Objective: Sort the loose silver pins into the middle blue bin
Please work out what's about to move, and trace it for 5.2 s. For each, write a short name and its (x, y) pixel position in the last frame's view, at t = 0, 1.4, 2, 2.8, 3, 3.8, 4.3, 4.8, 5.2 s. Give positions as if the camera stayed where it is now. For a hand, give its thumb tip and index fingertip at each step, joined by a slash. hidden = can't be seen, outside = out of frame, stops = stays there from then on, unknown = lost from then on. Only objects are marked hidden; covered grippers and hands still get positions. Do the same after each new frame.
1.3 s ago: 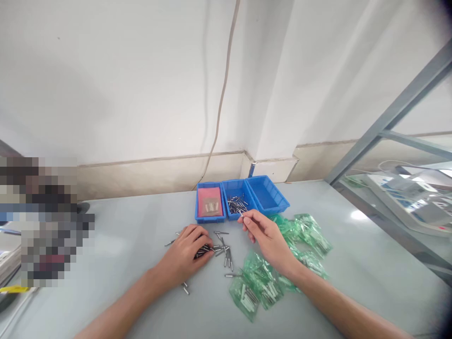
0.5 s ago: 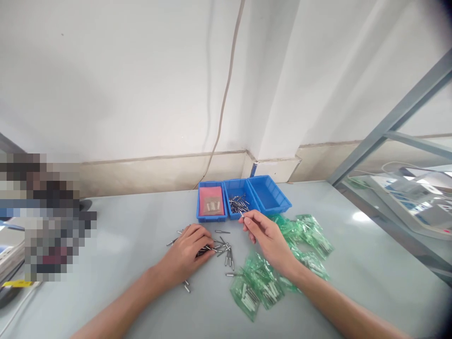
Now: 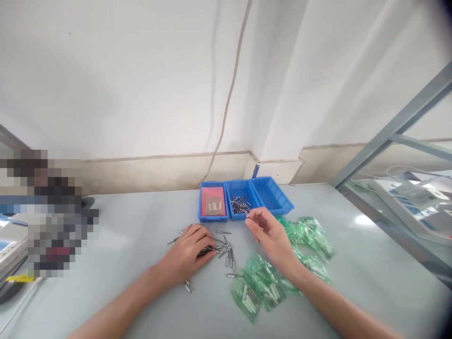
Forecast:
silver pin: (249, 217) (245, 215) (248, 214) (239, 220) (235, 225) hidden hidden hidden hidden
silver pin: (224, 233) (224, 233) (224, 233) (224, 233) (224, 233) (224, 232) (225, 229) (231, 226) (232, 228)
right hand: (247, 218)/(249, 221) (244, 221)/(246, 222) (250, 216)/(248, 221) (241, 227)/(239, 228) (240, 230)/(240, 230) (237, 238)/(229, 237) (235, 243)/(226, 235) (239, 235)/(235, 233) (240, 232)/(238, 234)

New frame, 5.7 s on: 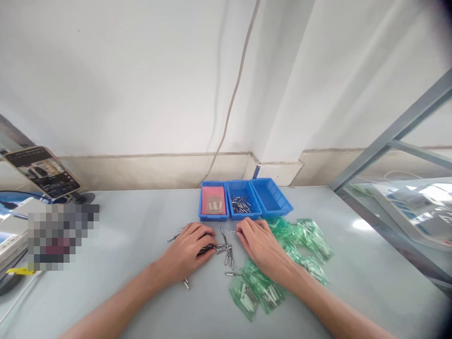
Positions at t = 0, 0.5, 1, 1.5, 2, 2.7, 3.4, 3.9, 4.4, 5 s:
silver pin: (234, 231) (236, 228) (238, 225) (238, 222) (237, 223) (237, 224) (244, 221) (242, 228) (245, 218) (238, 224)
right hand: (241, 231)/(239, 238) (244, 228)/(239, 232) (245, 226)/(237, 227) (245, 224)/(237, 221) (244, 223)/(237, 224) (243, 224)/(238, 223) (244, 222)/(247, 225) (240, 228)/(250, 233) (245, 219)/(238, 224) (242, 226)/(242, 229)

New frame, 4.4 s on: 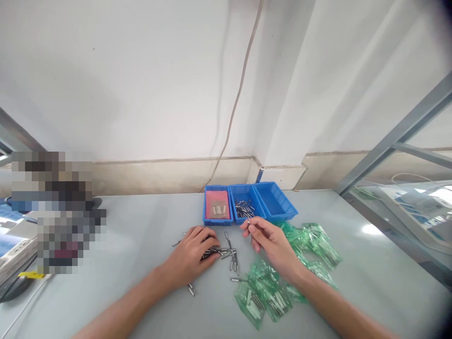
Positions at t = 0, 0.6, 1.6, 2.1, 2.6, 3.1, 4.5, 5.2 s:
silver pin: (249, 222) (242, 228) (250, 225) hidden hidden hidden hidden hidden
silver pin: hidden hidden hidden hidden (232, 253) (243, 239) (248, 224) (243, 227)
right hand: (249, 223)/(243, 228) (246, 230)/(247, 233) (249, 224)/(253, 234) (241, 240)/(239, 241) (235, 258)/(229, 254) (245, 238)/(243, 244) (250, 223)/(249, 230) (245, 230)/(248, 232)

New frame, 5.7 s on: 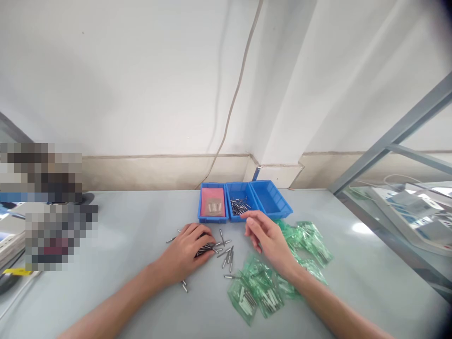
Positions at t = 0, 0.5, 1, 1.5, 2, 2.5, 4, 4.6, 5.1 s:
silver pin: (222, 235) (222, 232) (224, 230) (225, 228) (225, 229) (224, 228) (243, 216) (241, 231) (240, 219)
right hand: (247, 217)/(241, 219) (234, 243)/(222, 237) (235, 242)/(223, 236) (233, 243)/(221, 235) (234, 243)/(222, 235) (233, 243)/(220, 232) (246, 219)/(239, 214) (241, 230)/(245, 233) (245, 221)/(240, 229)

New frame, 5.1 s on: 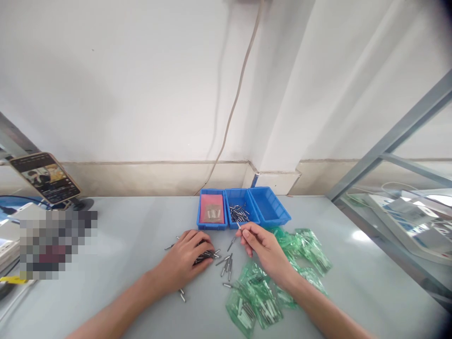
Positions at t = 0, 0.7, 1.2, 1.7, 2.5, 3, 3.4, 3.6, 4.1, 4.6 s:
silver pin: (231, 244) (231, 244) (231, 245) (238, 235) (232, 237) (245, 225) (235, 235) (248, 227) (242, 216) hidden
right hand: (243, 228)/(239, 236) (242, 229)/(245, 241) (235, 250)/(230, 248) (241, 237)/(234, 238) (237, 236)/(238, 241) (244, 226)/(244, 233) (240, 235)/(241, 240) (242, 229)/(243, 235) (250, 221)/(246, 219) (227, 263)/(226, 261)

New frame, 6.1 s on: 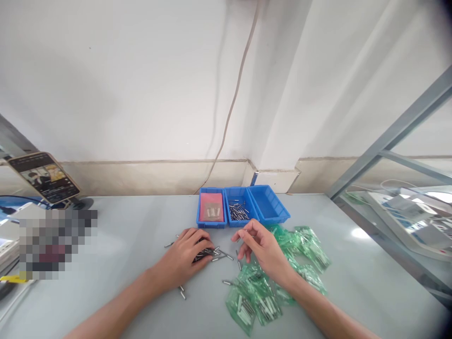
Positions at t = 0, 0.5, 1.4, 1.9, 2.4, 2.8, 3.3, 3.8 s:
silver pin: (239, 235) (244, 225) (240, 227) (239, 235) hidden hidden hidden hidden
silver pin: (227, 255) (227, 255) (227, 255) (227, 255) (227, 255) (226, 255) (235, 233) (238, 234)
right hand: (239, 228)/(244, 237) (247, 222)/(243, 230) (241, 226)/(239, 230) (235, 235)/(241, 239) (243, 226)/(238, 225) (228, 256)/(229, 257) (237, 235)/(231, 235) (237, 236)/(239, 240)

